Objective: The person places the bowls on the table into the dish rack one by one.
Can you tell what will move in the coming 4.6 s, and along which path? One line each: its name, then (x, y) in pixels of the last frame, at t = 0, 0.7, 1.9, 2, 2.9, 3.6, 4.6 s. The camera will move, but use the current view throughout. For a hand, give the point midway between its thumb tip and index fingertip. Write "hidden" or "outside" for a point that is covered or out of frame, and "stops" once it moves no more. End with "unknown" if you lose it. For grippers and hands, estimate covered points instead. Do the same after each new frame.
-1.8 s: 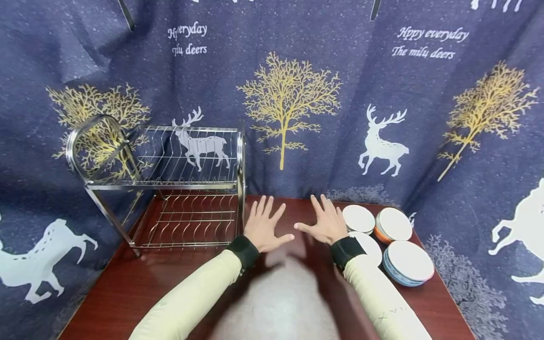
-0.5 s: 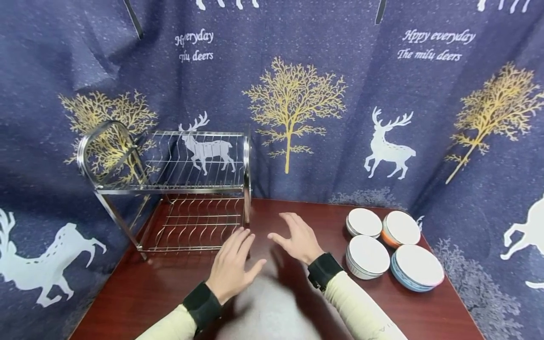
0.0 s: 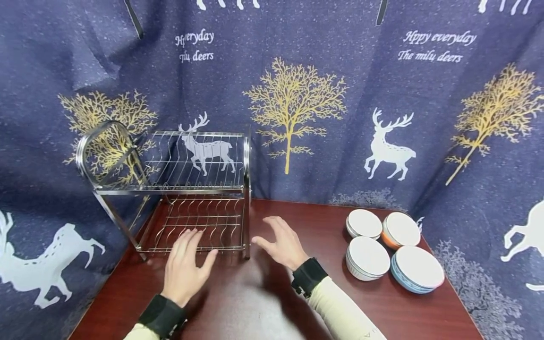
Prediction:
two-tier metal dish rack: (181, 192) (181, 192) (181, 192) (181, 192) (187, 194) (209, 196) (235, 197)
left hand: (207, 242) (143, 245) (124, 239) (124, 238) (129, 240) (150, 241) (176, 242)
right hand: (257, 230) (247, 233) (243, 232) (243, 232) (249, 233) (271, 237) (295, 242)

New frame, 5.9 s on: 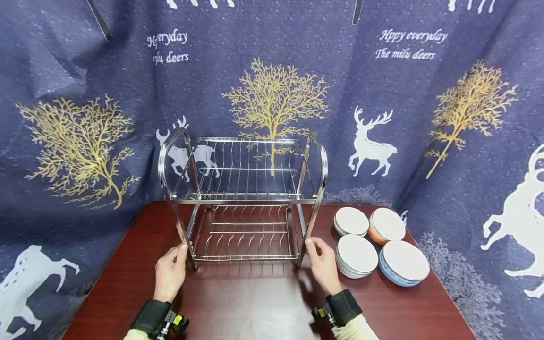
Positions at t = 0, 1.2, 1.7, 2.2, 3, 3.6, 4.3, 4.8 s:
left hand: (185, 247) (185, 245) (188, 247) (196, 253) (262, 246) (296, 240) (308, 242) (307, 241)
right hand: (305, 242) (306, 241) (322, 240) (347, 238) (367, 246) (369, 252) (372, 256) (376, 257)

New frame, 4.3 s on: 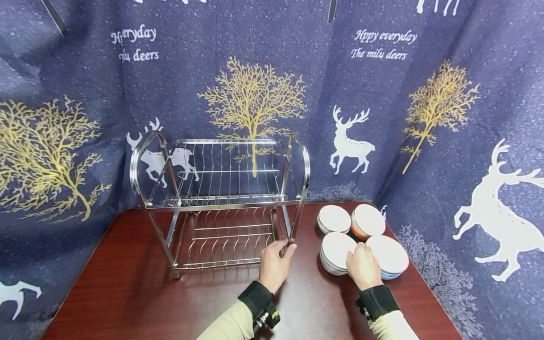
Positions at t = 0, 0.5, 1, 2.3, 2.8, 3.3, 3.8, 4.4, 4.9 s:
white patterned bowl: (337, 250) (337, 251) (337, 250) (334, 246) (327, 252) (312, 265) (300, 267) (292, 270) (269, 252)
left hand: (292, 243) (291, 242) (290, 242) (290, 243) (287, 248) (289, 260) (285, 266) (276, 270) (251, 258)
right hand: (355, 253) (359, 253) (359, 251) (356, 234) (349, 241) (332, 251) (319, 253) (307, 252) (299, 239)

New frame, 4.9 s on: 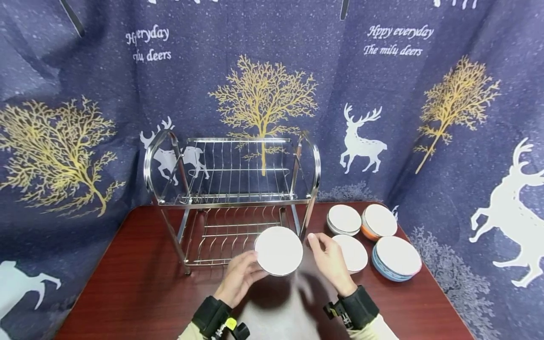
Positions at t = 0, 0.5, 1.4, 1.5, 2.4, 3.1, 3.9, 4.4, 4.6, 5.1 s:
white patterned bowl: (279, 251) (265, 228) (258, 201) (259, 201) (268, 200) (268, 206) (267, 208) stops
left hand: (260, 257) (250, 234) (254, 198) unknown

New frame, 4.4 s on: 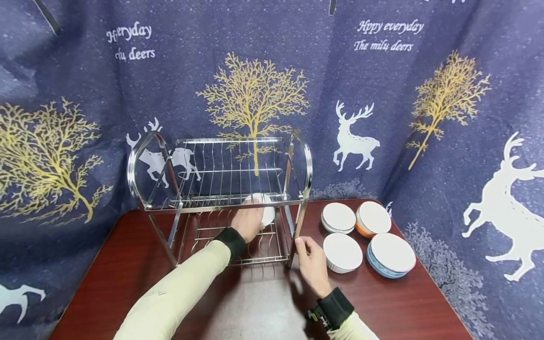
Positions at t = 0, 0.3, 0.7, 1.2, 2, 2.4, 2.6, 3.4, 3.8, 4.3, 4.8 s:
left hand: (261, 216) (263, 221) (273, 224) (287, 238) (295, 240) stops
right hand: (295, 241) (295, 241) (295, 242) (295, 242) (305, 242) (330, 242) (340, 244) (359, 251) (361, 254) (361, 255) (353, 245)

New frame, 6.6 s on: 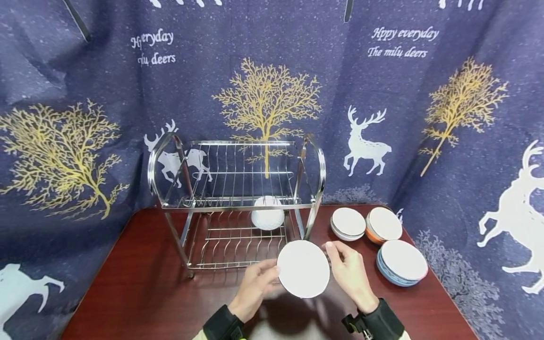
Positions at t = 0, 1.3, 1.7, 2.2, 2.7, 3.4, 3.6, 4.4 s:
white patterned bowl: (303, 269) (235, 222) (232, 218) (233, 210) (231, 207) (228, 210) stops
left hand: (280, 268) (224, 220) (228, 221) (231, 214) (233, 210) (233, 221) stops
right hand: (325, 246) (304, 244) stops

